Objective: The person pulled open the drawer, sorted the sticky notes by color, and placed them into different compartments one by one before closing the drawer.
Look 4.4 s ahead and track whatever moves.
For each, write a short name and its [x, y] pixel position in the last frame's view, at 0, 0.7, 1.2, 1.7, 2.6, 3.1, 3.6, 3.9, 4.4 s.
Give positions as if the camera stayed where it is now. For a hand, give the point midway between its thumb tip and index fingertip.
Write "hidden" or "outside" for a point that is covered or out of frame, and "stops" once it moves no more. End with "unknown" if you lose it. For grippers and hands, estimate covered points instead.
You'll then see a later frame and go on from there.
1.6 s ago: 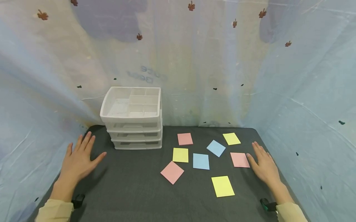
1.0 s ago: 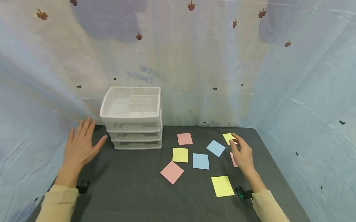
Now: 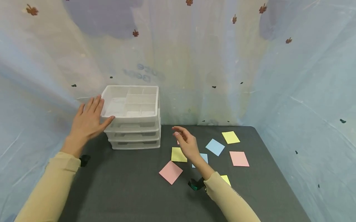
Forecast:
clear plastic drawer: [132, 125] [132, 125] [132, 125] [132, 125] [131, 125] [129, 129] [127, 134] [125, 138] [123, 142]
right hand: [172, 131] [139, 132] [130, 130] [129, 129] [129, 129] [128, 132] [126, 139] [124, 144] [122, 149]

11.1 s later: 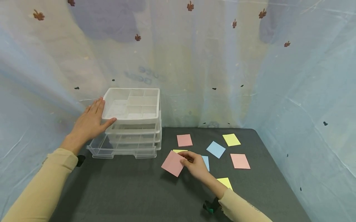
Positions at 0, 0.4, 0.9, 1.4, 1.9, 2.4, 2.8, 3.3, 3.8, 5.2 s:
pink sticky note: [174, 163] [176, 155] [175, 146] [169, 138] [156, 131] [137, 130] [124, 132] [113, 137] [110, 139] [111, 143]
right hand: [177, 158] [180, 149] [178, 140] [173, 132] [161, 125] [142, 123] [128, 124] [115, 129] [112, 132] [112, 137]

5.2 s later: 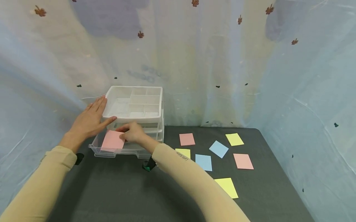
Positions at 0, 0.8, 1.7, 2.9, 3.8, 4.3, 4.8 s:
right hand: [114, 135] [114, 137] [113, 132] [184, 124] [189, 131] [188, 135] [187, 138]

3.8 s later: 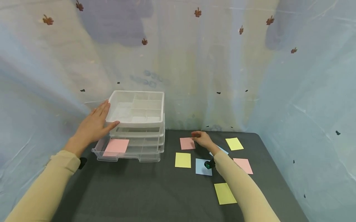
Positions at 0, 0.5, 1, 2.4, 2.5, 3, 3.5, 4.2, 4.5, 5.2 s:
pink sticky note: [187, 144] [187, 144] [187, 144] [188, 143] [188, 143] [187, 142] [187, 139] [183, 137] [178, 136] [169, 134]
right hand: [190, 136] [188, 139] [187, 142] [190, 138] [190, 138] [190, 137] [190, 134] [187, 131] [183, 130] [175, 128]

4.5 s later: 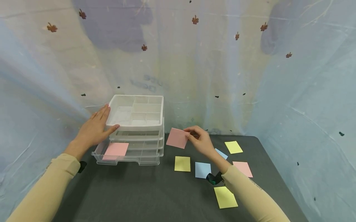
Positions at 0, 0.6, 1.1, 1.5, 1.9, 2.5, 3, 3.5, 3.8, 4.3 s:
pink sticky note: [177, 138] [169, 136] [159, 136] [148, 136] [142, 137] [134, 144] [133, 151] stops
right hand: [183, 133] [174, 131] [166, 131] [154, 130] [147, 132] [137, 139] [134, 145] [135, 144] stops

